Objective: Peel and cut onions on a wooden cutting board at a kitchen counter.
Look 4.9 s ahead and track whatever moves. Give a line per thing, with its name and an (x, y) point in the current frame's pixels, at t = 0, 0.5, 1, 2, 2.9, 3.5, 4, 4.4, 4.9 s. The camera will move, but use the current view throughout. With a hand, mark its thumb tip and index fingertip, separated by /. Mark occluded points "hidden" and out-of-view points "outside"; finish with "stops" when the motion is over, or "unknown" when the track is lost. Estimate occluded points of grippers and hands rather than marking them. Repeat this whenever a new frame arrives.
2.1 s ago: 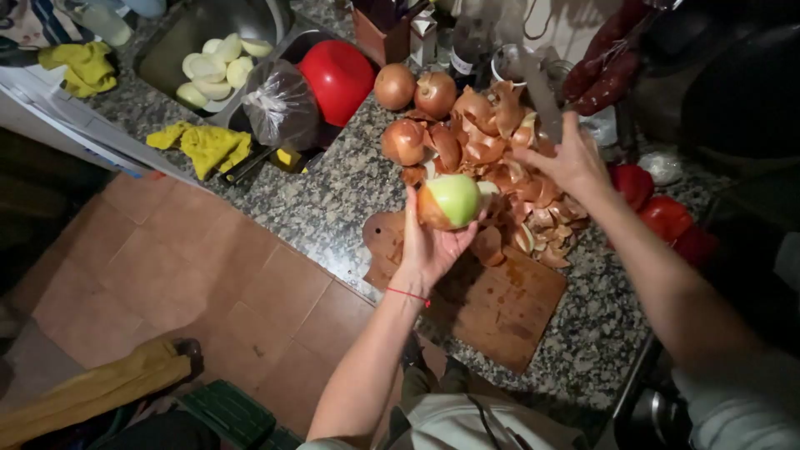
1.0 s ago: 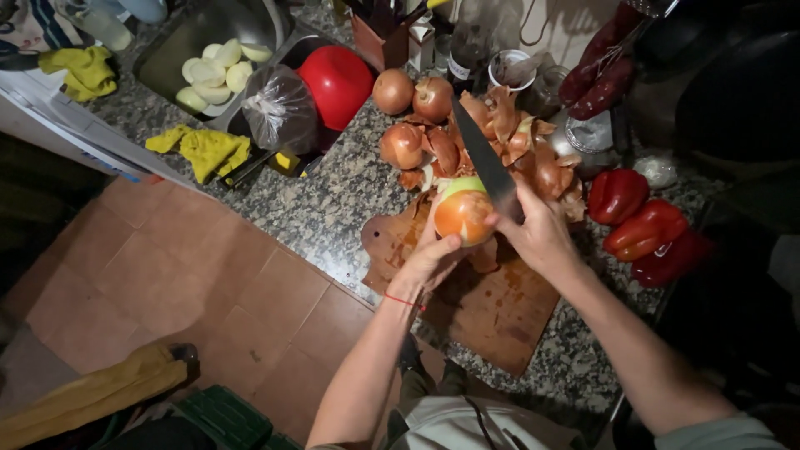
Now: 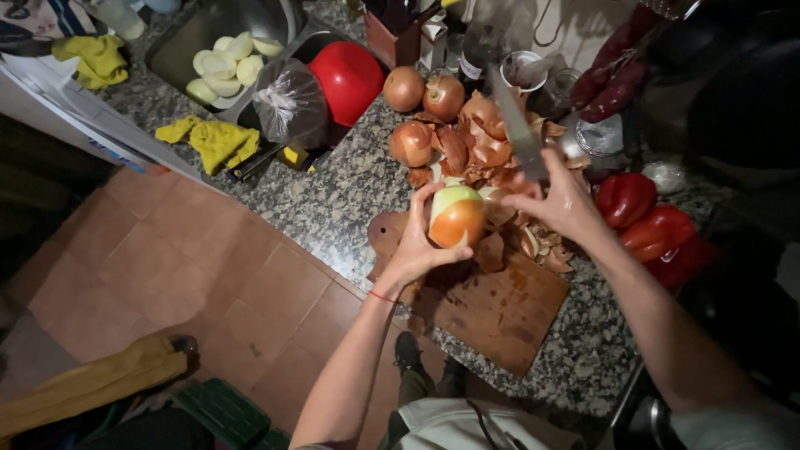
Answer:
large onion (peeled, halved): (456, 216) (468, 226) (469, 218) (435, 202) (469, 210) (454, 196) (467, 194) (472, 191) (468, 186)
kitchen knife: (521, 135) (481, 178) (485, 172) (511, 143) (469, 165) (512, 101) (529, 110) (494, 144) (492, 159)
left hand: (472, 252)/(444, 184) (483, 268)/(451, 190) (495, 258)/(464, 177) (461, 227)/(421, 171) (485, 238)/(465, 171) (477, 223)/(444, 163) (487, 230)/(459, 160) (494, 227)/(458, 158) (484, 219)/(451, 151)
right hand: (508, 191)/(520, 158) (484, 247)/(501, 198) (489, 239)/(512, 201) (512, 195)/(512, 179) (485, 231)/(496, 176) (520, 168)/(530, 135) (512, 170)/(540, 140) (481, 213)/(498, 176) (495, 200)/(504, 190)

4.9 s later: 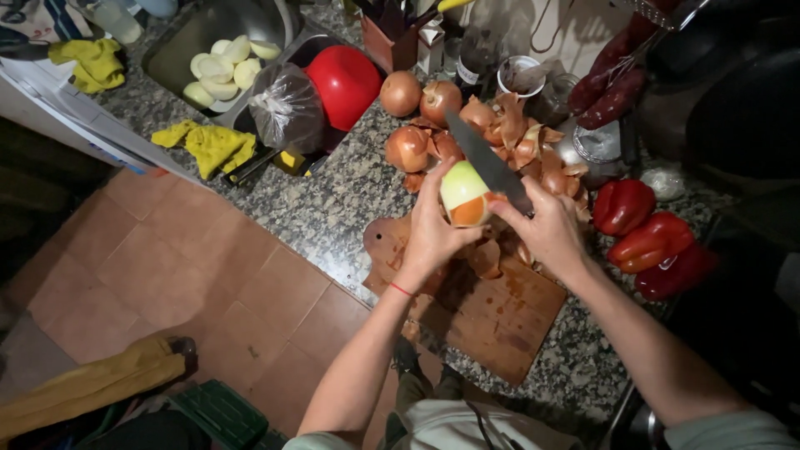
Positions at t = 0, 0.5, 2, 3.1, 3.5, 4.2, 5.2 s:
large onion (peeled, halved): (468, 194) (467, 194) (483, 202) (421, 215) (392, 245) (395, 228) (454, 237)
kitchen knife: (491, 166) (527, 126) (484, 175) (518, 149) (493, 227) (549, 174) (547, 166)
pile of onion skins: (519, 156) (519, 156) (519, 156) (519, 156) (517, 166) (502, 174) (504, 175)
left hand: (484, 226)/(450, 159) (484, 229)/(449, 163) (493, 232)/(478, 155) (441, 245)/(414, 186) (413, 272)/(381, 217) (415, 255)/(380, 199) (409, 329)/(390, 310)
right hand: (494, 208)/(504, 197) (509, 194)/(535, 161) (500, 213)/(521, 173) (548, 192)/(552, 173) (526, 245)/(520, 242) (586, 203)/(585, 204) (546, 210)/(555, 188)

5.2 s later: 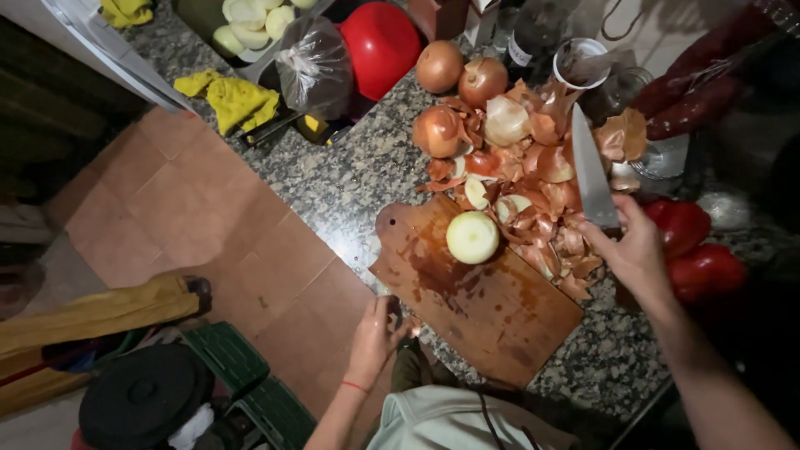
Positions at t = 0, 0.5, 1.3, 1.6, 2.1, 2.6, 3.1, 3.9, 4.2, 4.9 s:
large onion (peeled, halved): (472, 238) (472, 238) (475, 237) (459, 255) (456, 256) (456, 256) (456, 256) (438, 272) (447, 290) (443, 245)
kitchen knife: (592, 177) (564, 188) (494, 240) (469, 256) (469, 261) (465, 265) (469, 270) (510, 305) (528, 333) (508, 336)
left hand: (411, 325)/(394, 303) (423, 242)/(420, 236) (482, 269)/(457, 213) (472, 289)/(436, 230) (482, 190)/(483, 163) (502, 204)/(506, 175) (495, 211)/(500, 188) (422, 296)/(439, 248) (446, 299)/(439, 251) (448, 246)/(453, 247)
right hand: (581, 226)/(597, 203) (582, 235)/(575, 212) (515, 295)/(524, 280) (494, 308)/(507, 305) (484, 306)/(495, 304) (485, 313)/(492, 309) (482, 303)/(492, 294) (517, 339)/(529, 334) (551, 375)/(562, 365) (509, 260)/(509, 258)

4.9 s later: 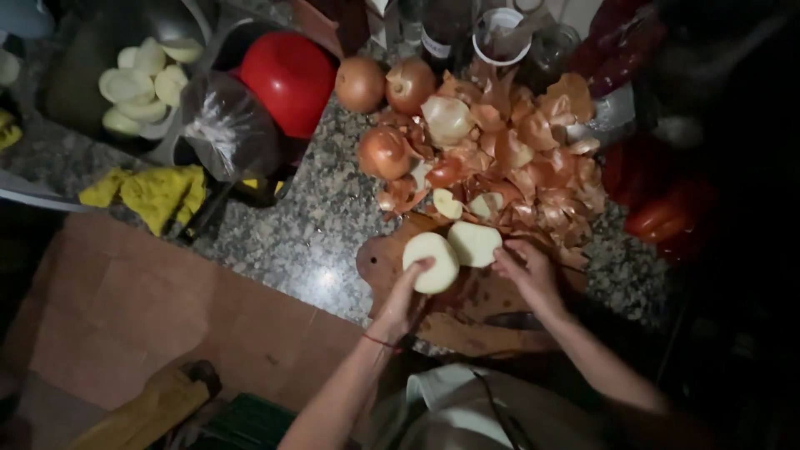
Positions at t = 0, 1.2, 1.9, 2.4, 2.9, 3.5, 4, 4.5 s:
large onion (peeled, halved): (430, 262) (483, 206) (532, 217) (573, 230) (591, 256) (588, 257) (522, 207) (352, 80)
peeled onion half: (474, 244) (553, 217) (615, 252) (643, 284) (634, 323) (607, 284) hidden hidden
left hand: (437, 266)/(441, 261) (447, 168)/(495, 180) (514, 186)/(538, 197) (568, 205)/(590, 214) (586, 237)/(603, 251) (605, 256)/(599, 243) (513, 242)/(548, 185) (340, 84)/(383, 53)
right hand: (499, 254)/(498, 249) (564, 225)/(569, 205) (634, 262)/(609, 230) (653, 294)/(648, 267) (654, 328)/(629, 295) (617, 284)/(619, 280) (551, 235)/(550, 217) (381, 96)/(399, 94)

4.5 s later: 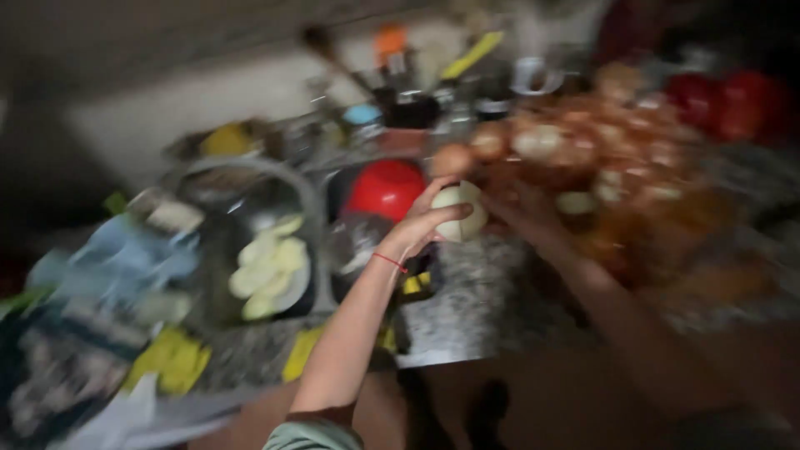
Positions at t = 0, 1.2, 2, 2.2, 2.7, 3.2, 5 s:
large onion (peeled, halved): (459, 211) (276, 280) (215, 319) (211, 324) (217, 330) (538, 195) (538, 195)
brown onion: (452, 161) (452, 161) (452, 161) (452, 161) (452, 161) (452, 161) (419, 178)
left hand: (468, 214)/(459, 182) (286, 272)/(304, 258) (254, 315)/(267, 303) (259, 317)/(265, 310) (264, 320)/(260, 315) (284, 308)/(264, 303) (425, 195)/(375, 194)
right hand: (489, 200)/(488, 192) (339, 237)/(345, 225) (261, 300)/(254, 293) (258, 319)/(254, 302) (276, 319)/(253, 289) (291, 232)/(269, 203) (725, 121)/(711, 115)

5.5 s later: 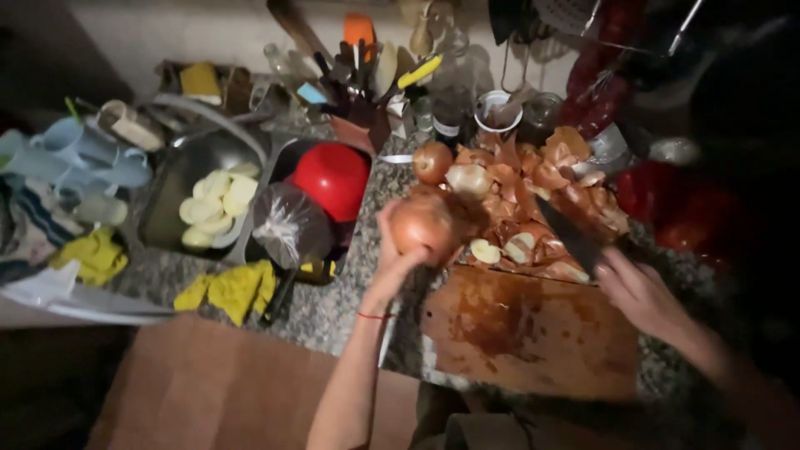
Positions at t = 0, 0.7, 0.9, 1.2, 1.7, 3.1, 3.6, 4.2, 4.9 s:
kitchen knife: (572, 240) (513, 225) (515, 223) (516, 218) (510, 212) (511, 166) (483, 235) (479, 276) (518, 185)
brown onion: (422, 230) (551, 295) (544, 292) (539, 284) (527, 279) (489, 258) (506, 268) (492, 245) (476, 249)
left hand: (427, 249)/(398, 198) (553, 328)/(517, 244) (553, 321)/(509, 244) (552, 315)/(505, 241) (554, 303)/(487, 247) (433, 240)/(490, 231) (468, 239)/(506, 242) (452, 222)/(495, 220) (428, 244)/(468, 227)
right hand: (598, 271)/(596, 264) (547, 303)/(563, 251) (548, 293)/(568, 254) (542, 281)/(540, 231) (536, 267)/(537, 267) (520, 229)/(546, 180) (522, 287)/(515, 230) (512, 280)/(522, 260) (533, 229)/(528, 189)

